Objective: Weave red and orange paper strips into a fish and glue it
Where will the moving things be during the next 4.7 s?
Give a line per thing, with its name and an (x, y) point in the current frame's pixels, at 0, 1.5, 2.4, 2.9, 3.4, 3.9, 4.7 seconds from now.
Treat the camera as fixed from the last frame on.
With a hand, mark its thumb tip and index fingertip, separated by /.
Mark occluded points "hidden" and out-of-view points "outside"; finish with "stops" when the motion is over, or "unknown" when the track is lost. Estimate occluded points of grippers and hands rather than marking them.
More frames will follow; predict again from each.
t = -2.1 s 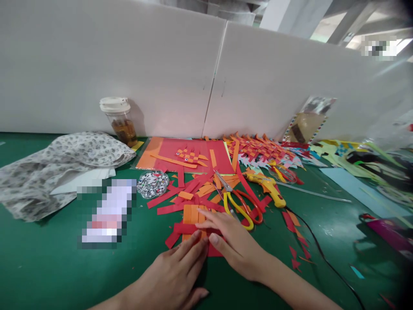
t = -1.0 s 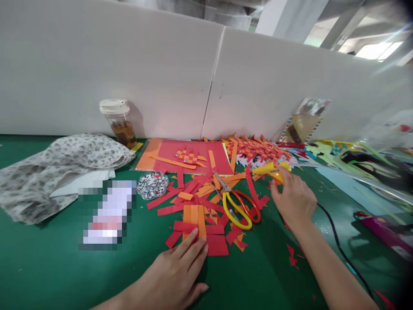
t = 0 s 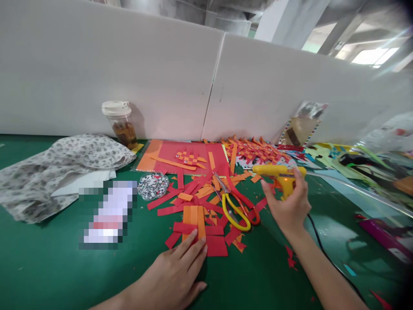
yellow hot glue gun: (284, 175) (227, 211) (228, 212) (230, 210) (229, 210) (230, 210) (248, 196)
right hand: (263, 185)/(293, 169) (242, 220)/(233, 204) (243, 220)/(233, 207) (246, 218)/(235, 204) (244, 219)/(231, 204) (244, 219)/(231, 205) (248, 206)/(253, 187)

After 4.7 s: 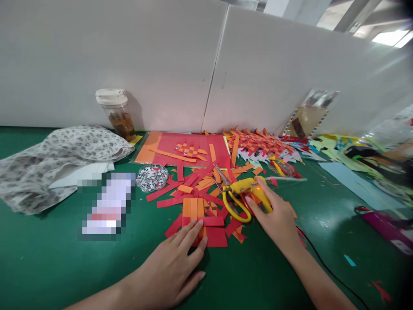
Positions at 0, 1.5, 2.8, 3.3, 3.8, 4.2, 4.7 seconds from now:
yellow hot glue gun: (250, 188) (252, 188) (264, 214) (239, 227) (241, 225) (240, 225) (236, 225)
left hand: (199, 273)/(209, 243) (203, 273)/(210, 250) (198, 241)/(198, 240) (195, 240)/(193, 243) stops
right hand: (250, 198)/(255, 179) (240, 226)/(233, 223) (265, 232)/(273, 207) (254, 245)/(249, 224) (258, 243)/(252, 224) (253, 243)/(248, 223) (249, 244)/(245, 223)

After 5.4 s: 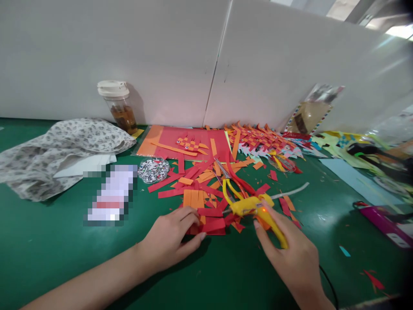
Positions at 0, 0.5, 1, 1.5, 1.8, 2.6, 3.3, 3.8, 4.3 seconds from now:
left hand: (200, 233)/(198, 229) (196, 228)/(198, 229) (195, 231)/(200, 231) (193, 233)/(200, 234) (192, 236)/(203, 235) (194, 232)/(208, 230) (192, 235)/(209, 231) (190, 237)/(217, 232) (189, 240)/(223, 220)
right hand: (259, 222)/(262, 204) (242, 248)/(227, 234) (225, 257)/(208, 246) (225, 261)/(207, 244) (226, 259)/(208, 240) (239, 209)/(223, 204) (309, 194)/(311, 194) unknown

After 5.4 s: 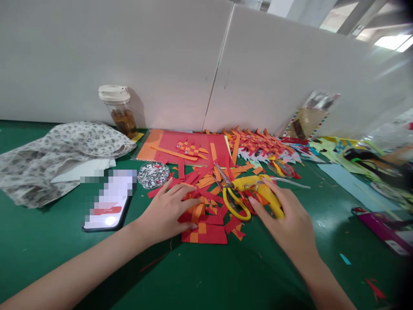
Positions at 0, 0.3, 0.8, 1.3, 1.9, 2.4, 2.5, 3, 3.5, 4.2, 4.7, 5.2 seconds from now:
yellow hot glue gun: (256, 185) (238, 178) (218, 193) (217, 193) (216, 194) (217, 195) (216, 194) (238, 182) stops
left hand: (194, 223)/(202, 202) (194, 223)/(200, 212) (192, 229)/(199, 228) (192, 231)/(198, 228) (193, 230)/(198, 229) (193, 230)/(196, 229) (192, 230)/(198, 228) (190, 221)/(190, 215) (191, 234)/(193, 224) (190, 233)/(196, 220) (193, 234)/(199, 214) (190, 227)/(191, 209)
right hand: (257, 199)/(264, 181) (242, 192)/(245, 172) (232, 203)/(224, 187) (234, 202)/(221, 189) (237, 205)/(220, 195) (234, 206)/(221, 195) (229, 204)/(222, 191) (227, 233)/(216, 225) (210, 245)/(197, 233) (211, 241)/(197, 234) (211, 243)/(197, 237) (211, 243)/(198, 237)

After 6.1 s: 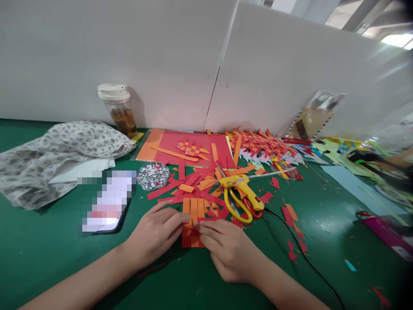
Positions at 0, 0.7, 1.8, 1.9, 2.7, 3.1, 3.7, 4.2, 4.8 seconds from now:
red and orange paper weaving: (195, 226) (195, 225) (202, 218) (193, 204) (200, 213) (198, 218) (194, 238) (198, 244) (197, 243)
left hand: (182, 223)/(189, 222) (184, 214)/(189, 204) (182, 221)/(194, 216) (178, 209)/(186, 205) (198, 227)/(195, 215) (198, 236)/(192, 213) (205, 244)/(206, 221) (206, 249)/(208, 224) (204, 249)/(206, 225)
right hand: (211, 247)/(197, 240) (210, 246)/(197, 240) (222, 238)/(226, 236) (225, 234)/(246, 215) (214, 218)/(222, 183) (229, 225)/(226, 216) (216, 230)/(213, 235) (212, 244)/(215, 212) (216, 246)/(212, 209)

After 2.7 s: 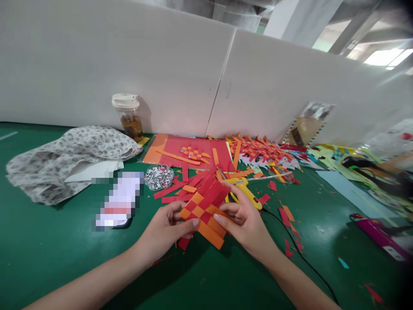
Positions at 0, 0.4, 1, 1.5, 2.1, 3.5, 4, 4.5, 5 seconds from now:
red and orange paper weaving: (204, 209) (202, 213) (199, 231) (202, 236) (202, 236) (198, 233) stops
left hand: (203, 221)/(199, 211) (203, 229)/(197, 210) (210, 235)/(210, 216) (211, 239)/(211, 219) (208, 240)/(209, 220) (206, 233)/(206, 217) (203, 231)/(203, 215) (204, 235)/(203, 217) (204, 235)/(202, 216)
right hand: (217, 213)/(223, 183) (231, 219)/(228, 210) (219, 224)/(216, 229) (215, 236)/(217, 209) (219, 239)/(215, 206) (217, 224)/(220, 214) (214, 232)/(218, 234) (219, 236)/(222, 238) (217, 233)/(227, 240)

